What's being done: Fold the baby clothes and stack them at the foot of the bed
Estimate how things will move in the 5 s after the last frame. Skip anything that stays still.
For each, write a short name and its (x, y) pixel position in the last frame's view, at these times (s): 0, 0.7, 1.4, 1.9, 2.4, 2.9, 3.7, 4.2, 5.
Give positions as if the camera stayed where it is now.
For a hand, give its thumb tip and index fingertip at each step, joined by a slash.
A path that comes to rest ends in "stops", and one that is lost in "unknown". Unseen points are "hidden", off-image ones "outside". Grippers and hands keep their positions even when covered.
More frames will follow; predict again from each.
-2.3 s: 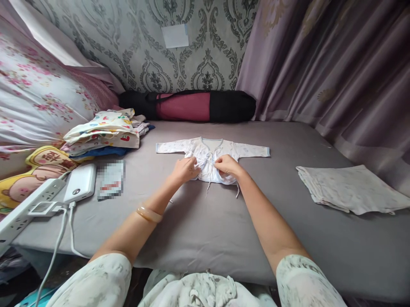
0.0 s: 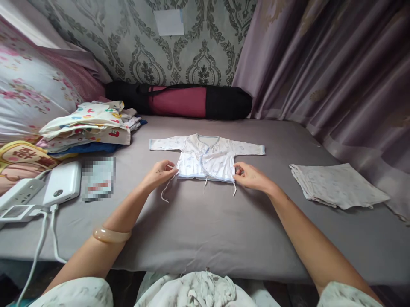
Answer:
left hand: (179, 170)/(176, 168) (176, 175)/(181, 165) (177, 177)/(179, 175) (197, 162)/(197, 157) (197, 163)/(191, 151) (196, 163)/(191, 155) (202, 169)/(200, 171) (206, 166)/(205, 165) (209, 170)/(206, 160)
right hand: (234, 175)/(232, 168) (236, 180)/(233, 175) (242, 188)/(237, 185) (211, 143)/(210, 148) unknown

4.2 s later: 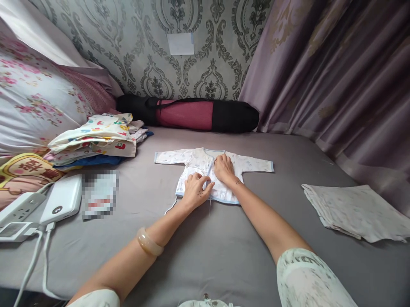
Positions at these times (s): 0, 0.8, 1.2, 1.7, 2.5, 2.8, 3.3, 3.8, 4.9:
left hand: (212, 184)/(211, 182) (215, 188)/(211, 176) (199, 187)/(197, 174) (198, 191)/(197, 177) (205, 176)/(205, 171) (224, 170)/(227, 165) (238, 165)/(238, 163) (242, 169)/(237, 158) (212, 164)/(215, 152)
right hand: (216, 162)/(216, 161) (218, 160)/(221, 153) (212, 180)/(216, 168) (206, 188)/(210, 174) (247, 161)/(242, 159) (272, 163)/(269, 159) (269, 164)/(267, 163) (268, 150)/(267, 151) (231, 145)/(224, 150)

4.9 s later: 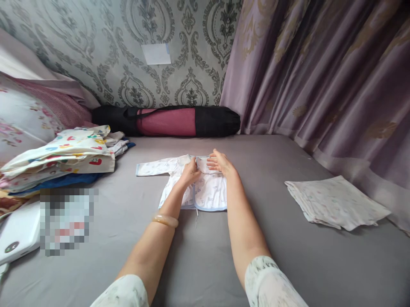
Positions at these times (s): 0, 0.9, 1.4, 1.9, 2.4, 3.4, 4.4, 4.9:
left hand: (198, 171)/(200, 158) (199, 168)/(202, 162) (199, 167)/(197, 164) (184, 164)/(183, 159) (179, 162)/(178, 158) (143, 168)/(135, 169) (141, 153)/(142, 149) (159, 141)/(161, 146)
right hand: (215, 150)/(208, 155) (212, 166)/(218, 158) (211, 165)/(217, 157) (205, 166)/(209, 158) unknown

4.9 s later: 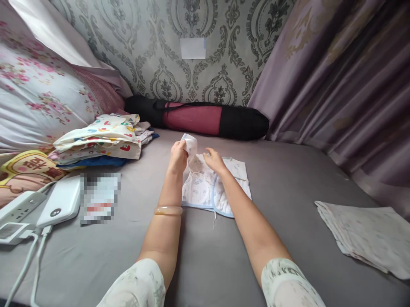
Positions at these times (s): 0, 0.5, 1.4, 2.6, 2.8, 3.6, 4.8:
left hand: (186, 137)/(187, 142) (215, 148)/(215, 153) (201, 169)/(205, 164) (215, 164)/(214, 157) (216, 166)/(213, 160) (212, 165)/(205, 158) (211, 182)/(210, 171)
right hand: (204, 154)/(204, 149) (227, 156)/(221, 159) (227, 166)/(228, 161) (220, 165)/(221, 158) (220, 167)/(219, 161) unknown

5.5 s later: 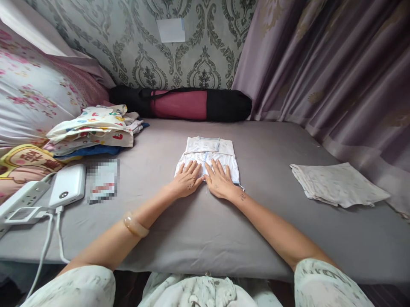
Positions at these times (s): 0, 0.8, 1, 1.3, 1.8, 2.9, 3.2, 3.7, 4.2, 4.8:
white baby shirt with blue trim: (208, 159) (208, 159) (208, 160) (208, 160) (208, 160) (210, 150) stops
left hand: (204, 178)/(201, 165) (189, 179)/(191, 178) (184, 179)/(188, 181) (180, 179)/(188, 179) (179, 172)/(187, 172) (188, 145)/(191, 143) (188, 143)/(191, 143) (188, 140)/(188, 144) (188, 139)/(187, 144) (203, 141)/(201, 135)
right hand: (206, 175)/(206, 163) (223, 184)/(219, 177) (234, 186)/(227, 184) (242, 185)/(228, 185) (238, 180)/(229, 179) (232, 145)/(227, 141) (231, 144)/(227, 141) (232, 143)/(229, 142) (233, 143)/(232, 142) (222, 140)/(222, 132)

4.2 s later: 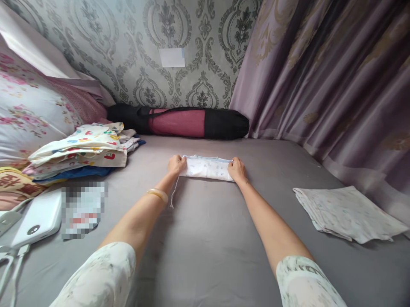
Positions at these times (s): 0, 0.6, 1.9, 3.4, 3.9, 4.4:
left hand: (185, 158)/(183, 163) (200, 162)/(198, 155) (197, 167)/(193, 160) (207, 168)/(207, 162) (205, 175)/(201, 166) (200, 181)/(190, 169)
right hand: (231, 163)/(230, 161) (219, 161)/(220, 152) (216, 168)/(219, 161) (210, 168)/(209, 161) (208, 165)/(208, 158) (201, 167)/(202, 161)

